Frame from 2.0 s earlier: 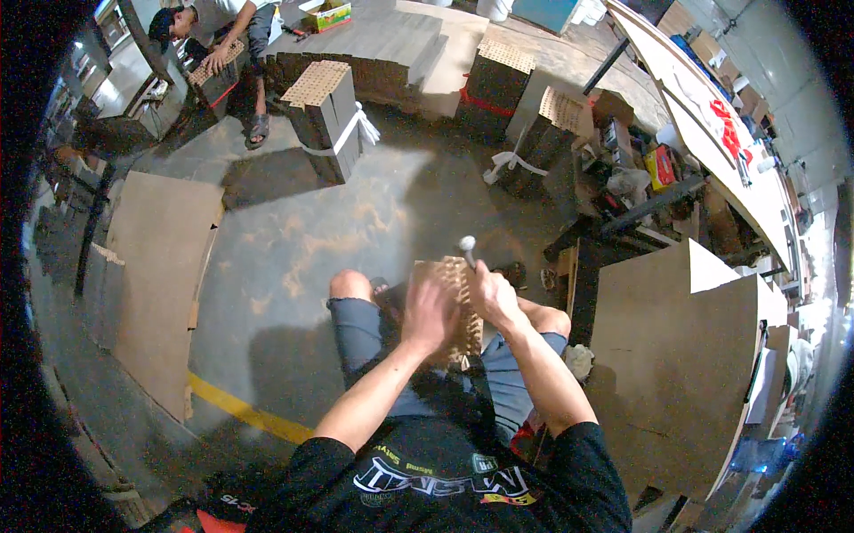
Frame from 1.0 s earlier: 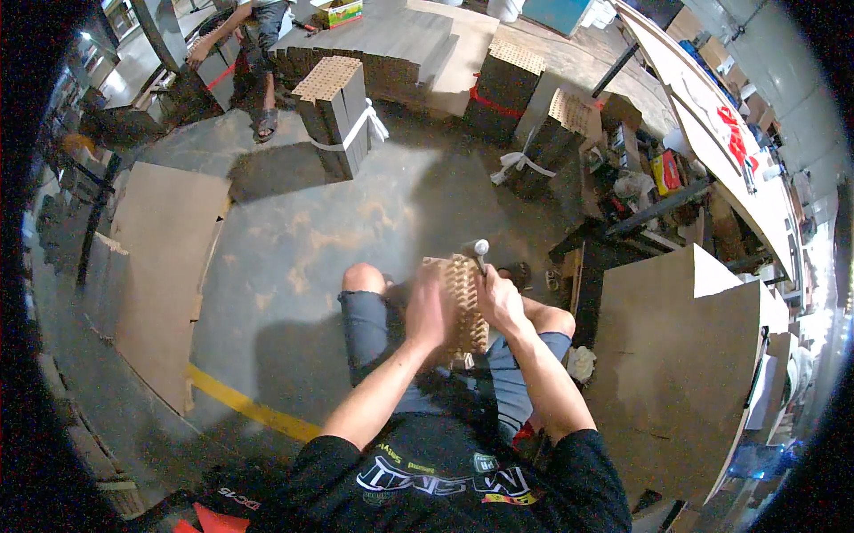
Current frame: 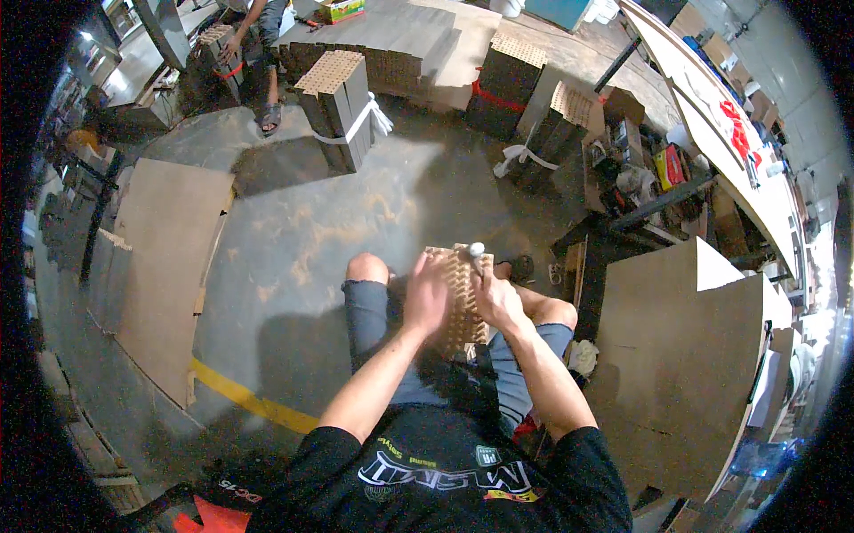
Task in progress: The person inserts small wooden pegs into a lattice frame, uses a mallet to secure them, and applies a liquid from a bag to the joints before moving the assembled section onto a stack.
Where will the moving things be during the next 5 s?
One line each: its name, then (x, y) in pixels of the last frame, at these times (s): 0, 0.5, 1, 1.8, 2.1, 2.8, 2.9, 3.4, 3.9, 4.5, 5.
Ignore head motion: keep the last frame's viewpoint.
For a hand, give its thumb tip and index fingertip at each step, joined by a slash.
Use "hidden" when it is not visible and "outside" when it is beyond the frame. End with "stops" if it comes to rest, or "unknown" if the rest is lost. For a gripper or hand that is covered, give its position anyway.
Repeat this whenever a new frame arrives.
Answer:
small metal hammer: (478, 263) (481, 266) (471, 280) (484, 284) (477, 282) (481, 300) (476, 296) (468, 294) (465, 306) (465, 302) (484, 319)
right hand: (475, 281)/(483, 271) (476, 281)/(483, 280) (470, 292)/(480, 287) (475, 300)/(482, 295) (470, 302)/(478, 296) (475, 312)/(482, 309) (475, 312)/(479, 309) (466, 309)/(475, 308) (468, 322)/(475, 319) (465, 319)/(473, 318) (481, 332)/(485, 328)

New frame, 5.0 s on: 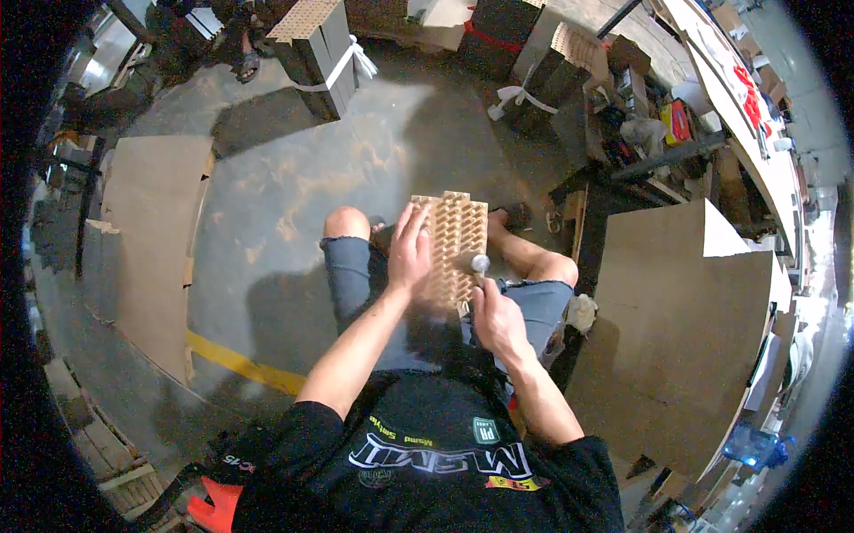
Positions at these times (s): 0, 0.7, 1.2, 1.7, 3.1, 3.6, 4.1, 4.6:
small metal hammer: (479, 276) (467, 278) (468, 275) (477, 272) (470, 289) (464, 285) (483, 299) (469, 307)
right hand: (476, 291)/(480, 286) (464, 291)/(471, 281) (465, 294)/(472, 285) (467, 288)/(477, 281) (461, 305)/(471, 294) (460, 302)/(470, 296) (476, 311)/(480, 308) (467, 317)/(474, 311)

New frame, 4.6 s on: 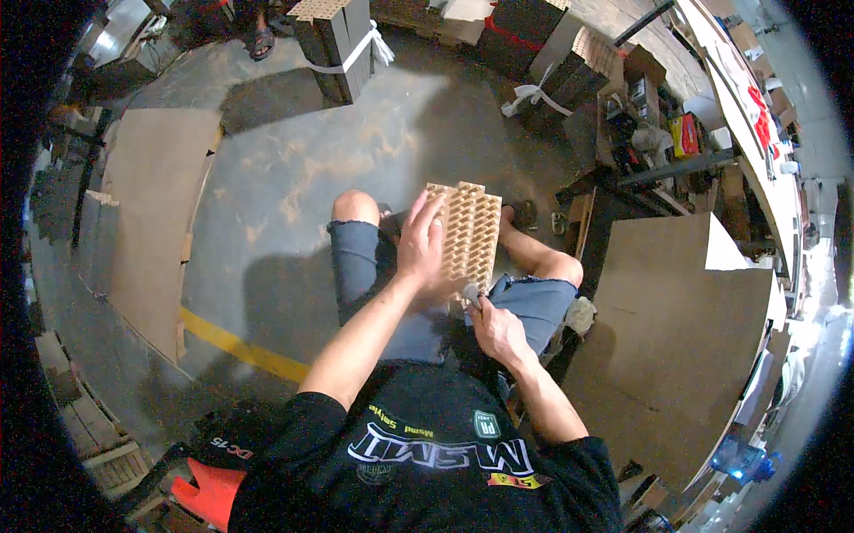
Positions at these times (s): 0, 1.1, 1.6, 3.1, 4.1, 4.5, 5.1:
small metal hammer: (475, 300) (479, 302) (475, 295) (498, 299) (497, 228) (469, 196) (458, 195)
left hand: (436, 220)/(442, 197) (435, 220)/(439, 198) (433, 221)/(438, 199) (433, 224)/(432, 199) (430, 239)/(416, 216) (437, 230)/(427, 212) (432, 229)/(431, 217)
right hand: (473, 310)/(480, 304) (477, 314)/(485, 310) (471, 306)/(478, 299) (494, 312)/(488, 314) (491, 281)/(505, 242) (477, 245)/(476, 212) (471, 244)/(467, 211)

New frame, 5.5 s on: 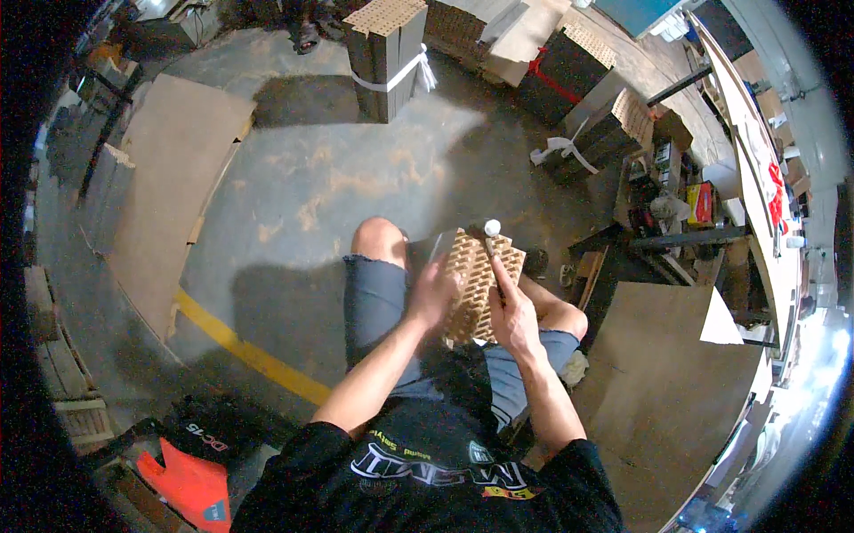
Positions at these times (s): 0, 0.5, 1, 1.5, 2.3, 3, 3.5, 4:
small metal hammer: (491, 248) (485, 253) (483, 264) (477, 267) (480, 277) stops
left hand: (458, 272)/(454, 256) (453, 272)/(452, 259) (453, 267)/(453, 255) (445, 264)/(449, 258) (448, 264)/(455, 255) (444, 262)/(453, 257) stops
right hand: (494, 294)/(495, 261) (498, 299)/(496, 267) (492, 308)/(492, 277) (485, 309)/(485, 276) (491, 318)/(492, 289) (486, 319)/(486, 290) stops

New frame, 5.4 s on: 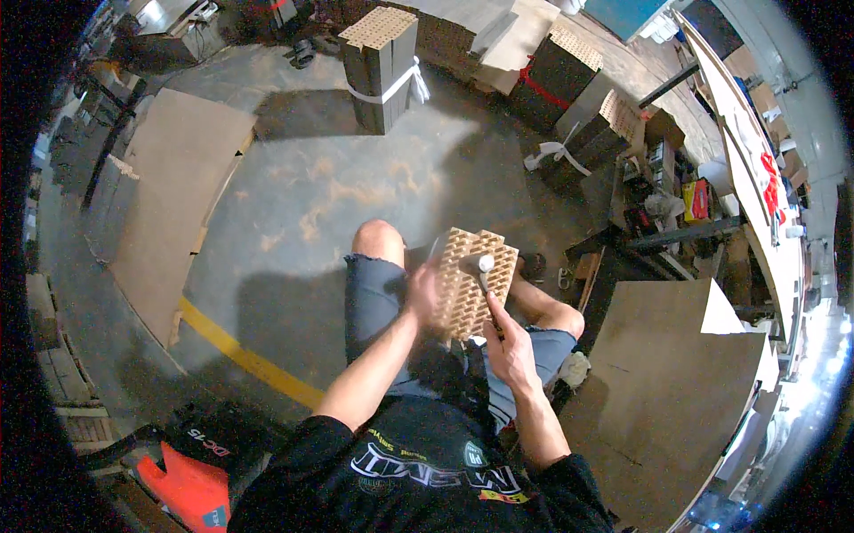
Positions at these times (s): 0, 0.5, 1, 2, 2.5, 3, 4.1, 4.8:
small metal hammer: (484, 281) (483, 289) (480, 303) (511, 316) (482, 279) (463, 277) (467, 288) (477, 293)
left hand: (434, 265)/(440, 256) (436, 263)/(445, 255) (438, 263)/(447, 256) (458, 271)/(444, 250) (471, 314)/(444, 261) (465, 306)/(453, 268) (458, 305)/(460, 275) (457, 304)/(458, 272)
right hand: (488, 325)/(492, 297) (487, 330)/(489, 305) (486, 340)/(487, 314) (503, 354)/(516, 324) (483, 324)/(488, 295) (472, 319)/(475, 291) (475, 330)/(476, 301) (477, 337)/(479, 310)

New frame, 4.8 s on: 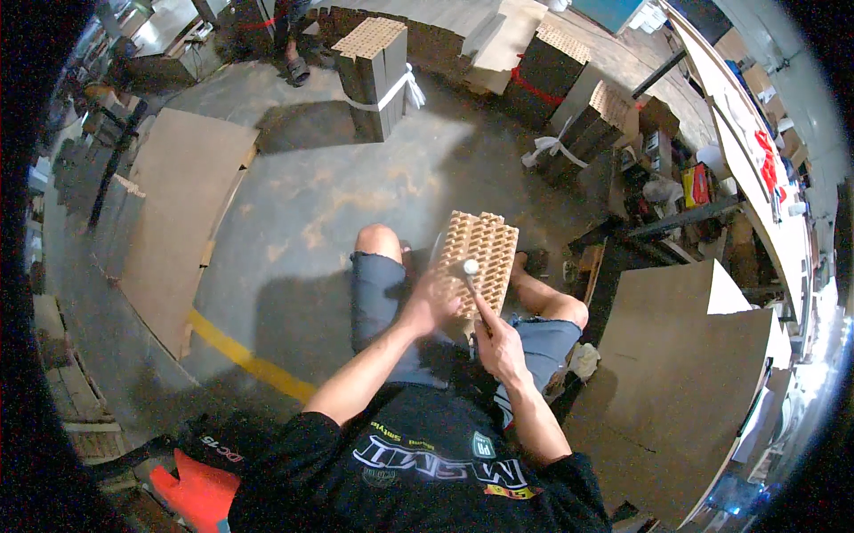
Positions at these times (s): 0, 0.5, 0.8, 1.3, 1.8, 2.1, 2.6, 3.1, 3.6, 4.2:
small metal hammer: (474, 284) (476, 288) (476, 292) (471, 300) (465, 302) (464, 303) (468, 309) (462, 315) (457, 320) (518, 323)
left hand: (455, 297)/(454, 265) (462, 300)/(445, 257) (464, 301)/(452, 262) (462, 310)/(445, 259) (453, 312)/(438, 262) (445, 306)/(438, 260) (450, 308)/(443, 261) (452, 300)/(449, 264) (451, 308)/(443, 263) (444, 299)/(436, 270)
right hand: (478, 327)/(478, 300) (479, 328)/(479, 299) (480, 333)/(481, 303) (478, 340)/(477, 311) (474, 339)/(471, 312) (474, 345)/(471, 317) (477, 345)/(477, 319) (476, 353)/(471, 327) (470, 352)/(463, 328) (510, 359)/(522, 332)

